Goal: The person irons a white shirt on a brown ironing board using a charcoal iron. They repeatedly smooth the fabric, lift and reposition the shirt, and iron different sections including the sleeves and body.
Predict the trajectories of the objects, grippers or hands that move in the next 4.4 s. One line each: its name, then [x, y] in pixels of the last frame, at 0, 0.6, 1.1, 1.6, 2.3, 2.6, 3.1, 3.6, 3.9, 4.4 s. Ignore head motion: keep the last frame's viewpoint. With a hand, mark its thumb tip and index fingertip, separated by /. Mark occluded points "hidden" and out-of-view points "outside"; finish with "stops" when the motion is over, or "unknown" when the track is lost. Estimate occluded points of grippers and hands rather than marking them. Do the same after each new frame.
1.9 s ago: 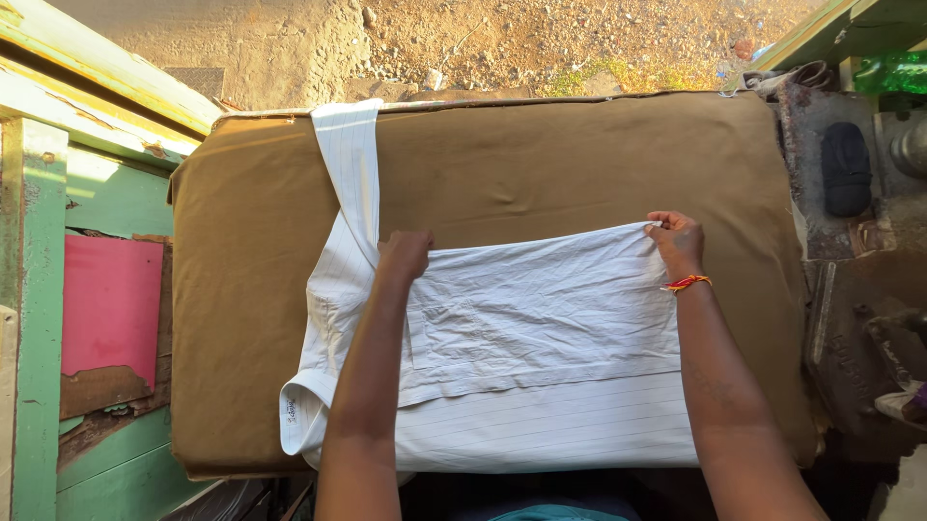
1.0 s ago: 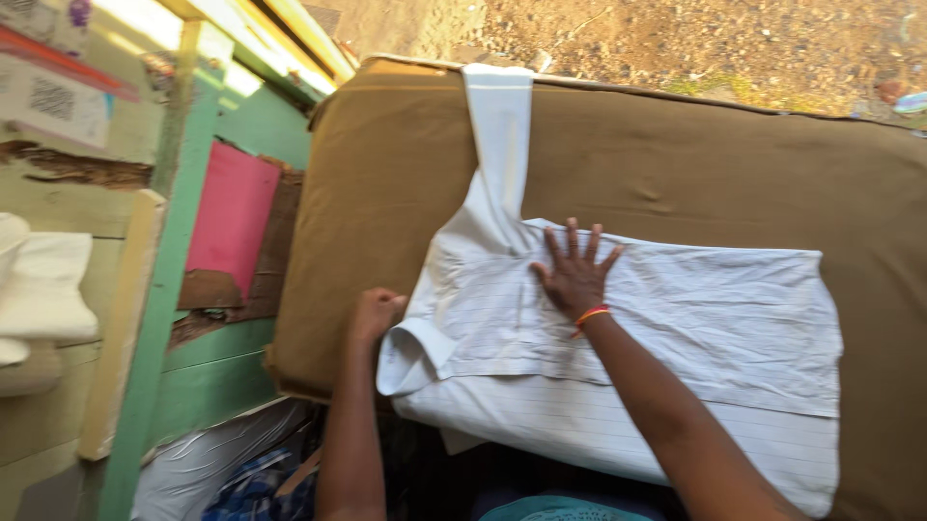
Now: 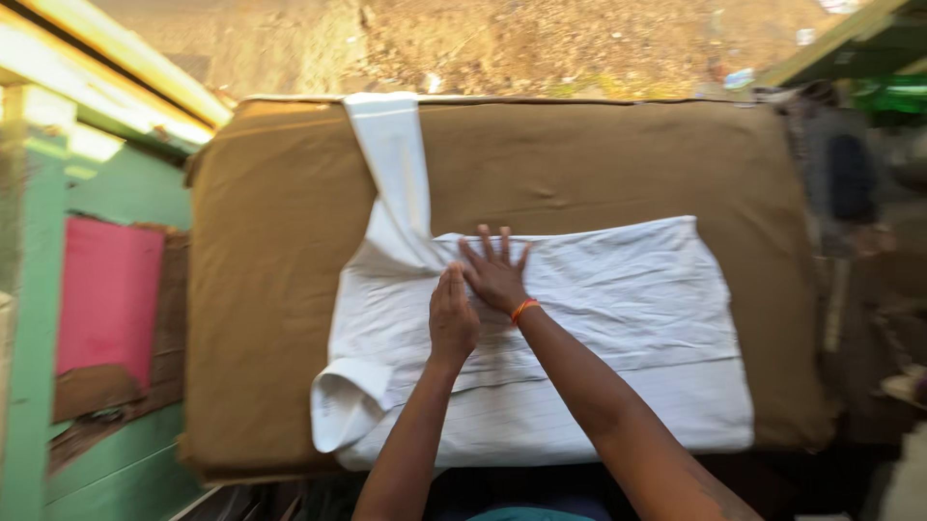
white long-sleeved shirt: [529, 336] [511, 343] [513, 342] [513, 326] [514, 335] [515, 339] [515, 336] [507, 343] [531, 342] [534, 350]
left hand: [462, 301]/[454, 267] [513, 286]/[497, 249] [553, 320]/[546, 290] [546, 287]/[539, 252] [359, 428]/[345, 397] [346, 430]/[356, 433] [407, 369]/[414, 342] [570, 349]/[544, 304] [577, 349]/[563, 320] [575, 368]/[547, 347]
right hand: [465, 261]/[464, 233] [660, 253]/[666, 221] [587, 312]/[588, 288] [625, 276]/[630, 243] [671, 364]/[673, 353] [701, 349]/[697, 345] [743, 362]/[750, 340] [654, 312]/[671, 274] [697, 310]/[717, 268] [863, 305]/[870, 309]

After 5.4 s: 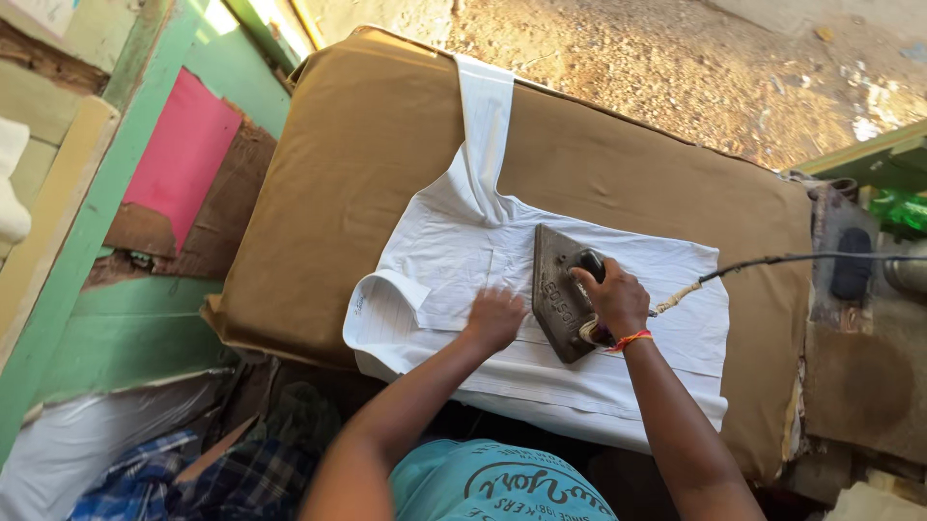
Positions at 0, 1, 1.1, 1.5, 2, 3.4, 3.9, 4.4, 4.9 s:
white long-sleeved shirt: [539, 304] [565, 300] [566, 303] [558, 302] [547, 305] [548, 314] [526, 321] [549, 314] [561, 321]
heavy metal iron with black handle: [572, 294] [549, 293] [547, 292] [521, 275] [500, 274] [436, 263] [423, 262] [426, 263] [447, 269]
left hand: [519, 316]/[518, 302] [406, 227]/[401, 235] [419, 224]/[413, 232] [422, 210]/[411, 220] [389, 213]/[380, 236] [413, 312]/[406, 292] [373, 302]/[364, 282] [523, 377]/[498, 339] [521, 379]/[499, 337]
right hand: [573, 271]/[599, 271] [528, 303]/[549, 288] [522, 296]/[544, 285] [504, 260]/[522, 257] [481, 253]/[498, 252] [416, 253]/[441, 230] [401, 250]/[433, 238] [410, 220]/[414, 214] [448, 245]/[423, 217]

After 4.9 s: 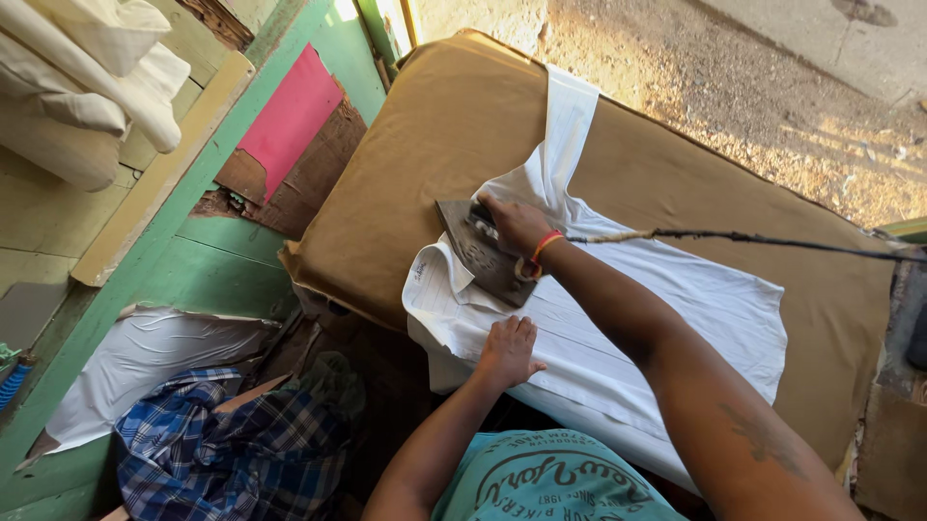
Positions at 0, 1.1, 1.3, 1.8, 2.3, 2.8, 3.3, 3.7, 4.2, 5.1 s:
white long-sleeved shirt: [594, 316] [585, 307] [584, 301] [564, 284] [564, 283] [588, 308] [592, 294] [590, 294] [586, 299] [589, 307]
heavy metal iron with black handle: [495, 246] [527, 284] [525, 291] [496, 264] [492, 261] [503, 266] [519, 259] [520, 243] [522, 247] [518, 252]
left hand: [545, 368]/[530, 325] [455, 290]/[459, 287] [446, 289]/[447, 291] [429, 243]/[425, 243] [398, 230]/[398, 243] [423, 287]/[425, 280] [536, 262]/[512, 245] [536, 239]/[509, 227] [533, 238]/[508, 225] [530, 246]/[509, 229]
right hand: [499, 227]/[482, 196] [524, 281]/[533, 266] [520, 297]/[525, 282] [502, 276]/[504, 263] [500, 273]/[499, 255] [568, 362]/[564, 337] [727, 422]/[732, 421] [734, 406]/[739, 440] [729, 411]/[730, 445] [577, 342]/[579, 329]

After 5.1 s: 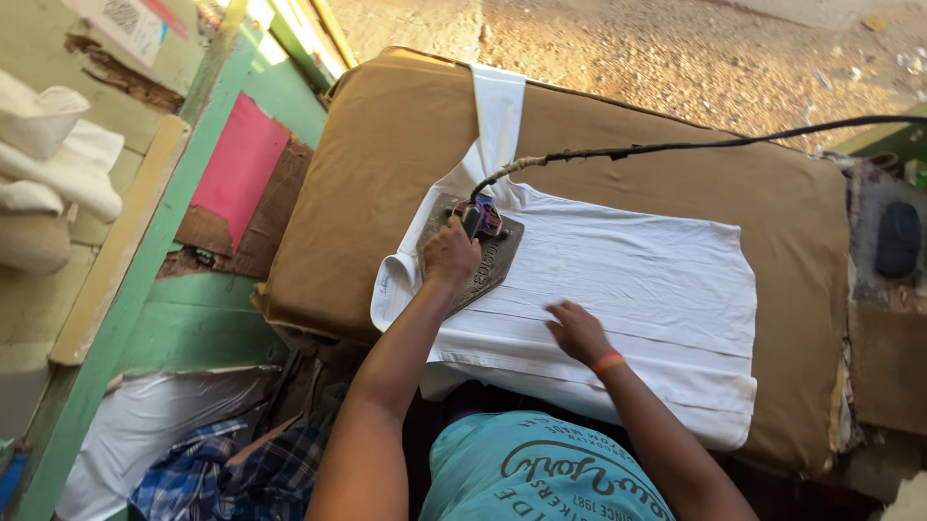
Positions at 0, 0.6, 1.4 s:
heavy metal iron with black handle: [468, 249] [483, 248] [511, 256]
left hand: [477, 241]/[454, 230] [486, 251]/[470, 229] [505, 264]/[492, 248]
right hand: [549, 322]/[549, 310] [536, 327]/[527, 319] [592, 294]/[607, 264]

